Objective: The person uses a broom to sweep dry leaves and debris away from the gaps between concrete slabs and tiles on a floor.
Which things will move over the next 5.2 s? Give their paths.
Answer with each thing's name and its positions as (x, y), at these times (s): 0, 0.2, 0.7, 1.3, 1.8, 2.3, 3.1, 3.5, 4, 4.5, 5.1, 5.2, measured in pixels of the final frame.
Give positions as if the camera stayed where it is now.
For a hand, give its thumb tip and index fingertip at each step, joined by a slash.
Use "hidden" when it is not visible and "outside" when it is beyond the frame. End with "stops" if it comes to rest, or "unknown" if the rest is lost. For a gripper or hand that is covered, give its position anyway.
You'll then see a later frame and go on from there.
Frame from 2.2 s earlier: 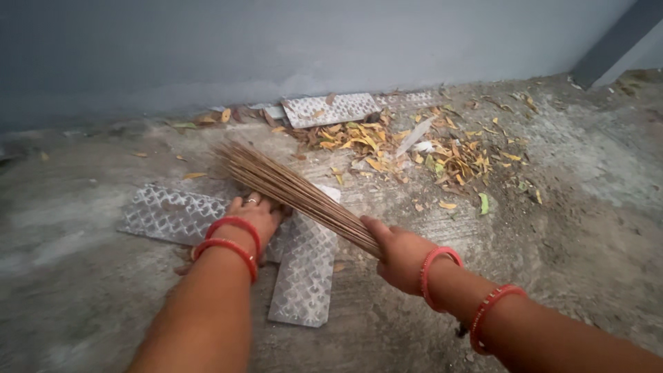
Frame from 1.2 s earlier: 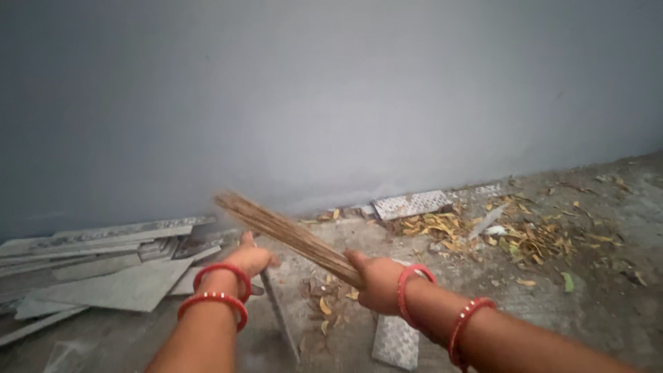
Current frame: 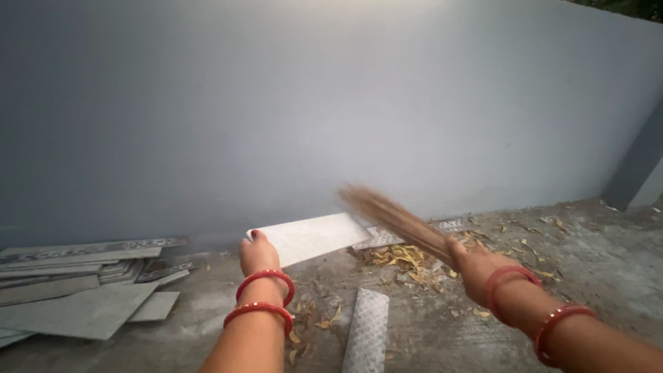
brown stick broom: (402, 224) (337, 226) (379, 222) (380, 259) (379, 284) (387, 296) (303, 260) (322, 225) (288, 243) (133, 274) (114, 286) (121, 285)
long gray patterned tile: (309, 237) (291, 243) (295, 245) (305, 294) (312, 269) (321, 273) (258, 254) (240, 247) (186, 260) (33, 336) stops
left hand: (253, 230)/(259, 238) (246, 234)/(249, 240) (257, 227)/(253, 230) (306, 247)/(305, 239) (291, 244)/(297, 241) (291, 242)/(298, 238) (212, 256)/(206, 259) (199, 267)/(194, 268) (165, 286)/(160, 286) (70, 340)/(60, 348) (47, 344)/(26, 358) (54, 347)/(31, 361)
right hand: (464, 277)/(451, 251) (406, 282)/(407, 280) (432, 287)/(425, 257) (440, 287)/(424, 267) (436, 312)/(402, 283) (443, 312)/(417, 294) (382, 310)/(369, 295) (409, 285)/(384, 252) (375, 280)/(342, 251) (239, 304)/(209, 276) (207, 309)/(183, 285) (209, 308)/(186, 285)

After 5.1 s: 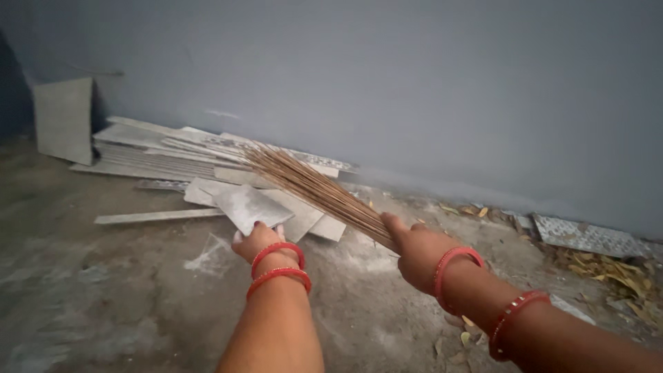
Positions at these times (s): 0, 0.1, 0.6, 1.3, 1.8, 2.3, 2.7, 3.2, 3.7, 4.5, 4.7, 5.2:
brown stick broom: (325, 195) (330, 196) (340, 200) (488, 242) (637, 282) (641, 295) (624, 313) (607, 322) (617, 324) (635, 256) (651, 232) (660, 216)
long gray patterned tile: (249, 207) (249, 209) (262, 205) (296, 213) stops
narrow white patterned tile: (567, 363) (567, 363) (567, 363) (567, 363) (567, 363) (567, 363) (567, 363) (584, 351) (593, 353) (658, 267) outside (651, 243)
left hand: (256, 222)/(240, 226) (260, 226)/(242, 230) (290, 217)/(288, 226) (397, 192)/(386, 199) (565, 296)/(536, 297) (607, 365)/(553, 330) outside/(543, 342) outside/(550, 350) outside/(548, 338) (591, 243)/(623, 246) (608, 228)/(642, 224) (595, 221)/(628, 216)
right hand: (414, 257)/(385, 218) (413, 255)/(386, 219) (422, 260)/(400, 223) (611, 321)/(558, 265) outside outside outside outside outside outside outside outside

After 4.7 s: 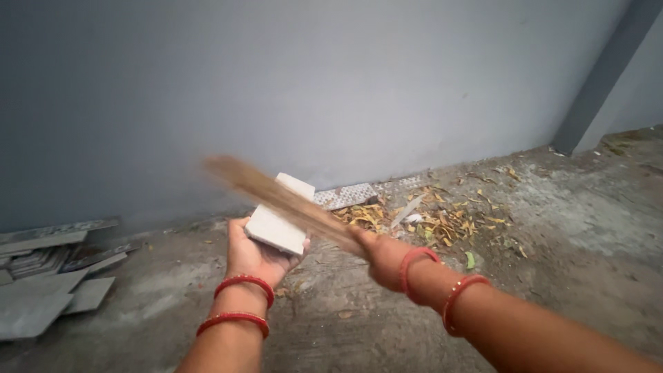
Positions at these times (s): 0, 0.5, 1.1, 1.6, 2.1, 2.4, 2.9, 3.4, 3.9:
brown stick broom: (290, 205) (295, 192) (290, 201) (336, 205) (323, 218) (287, 199) (301, 194) (169, 218) (42, 245)
narrow white patterned tile: (282, 216) (264, 218) (246, 214) (272, 240) (259, 220) (250, 207) (191, 202) outside outside
left hand: (251, 216)/(281, 203) (237, 215)/(267, 201) (216, 209)/(247, 194) (262, 209)/(269, 219) (259, 292)/(264, 250) (258, 262)/(248, 215) (205, 244)/(183, 207) (4, 259)/outside outside
right hand: (380, 271)/(351, 236) (385, 253)/(365, 214) (377, 253)/(353, 219) (416, 237)/(386, 211) (401, 245)/(371, 221) (365, 267)/(342, 227) (378, 238)/(350, 205) (277, 247)/(241, 216) (166, 277)/(137, 242)

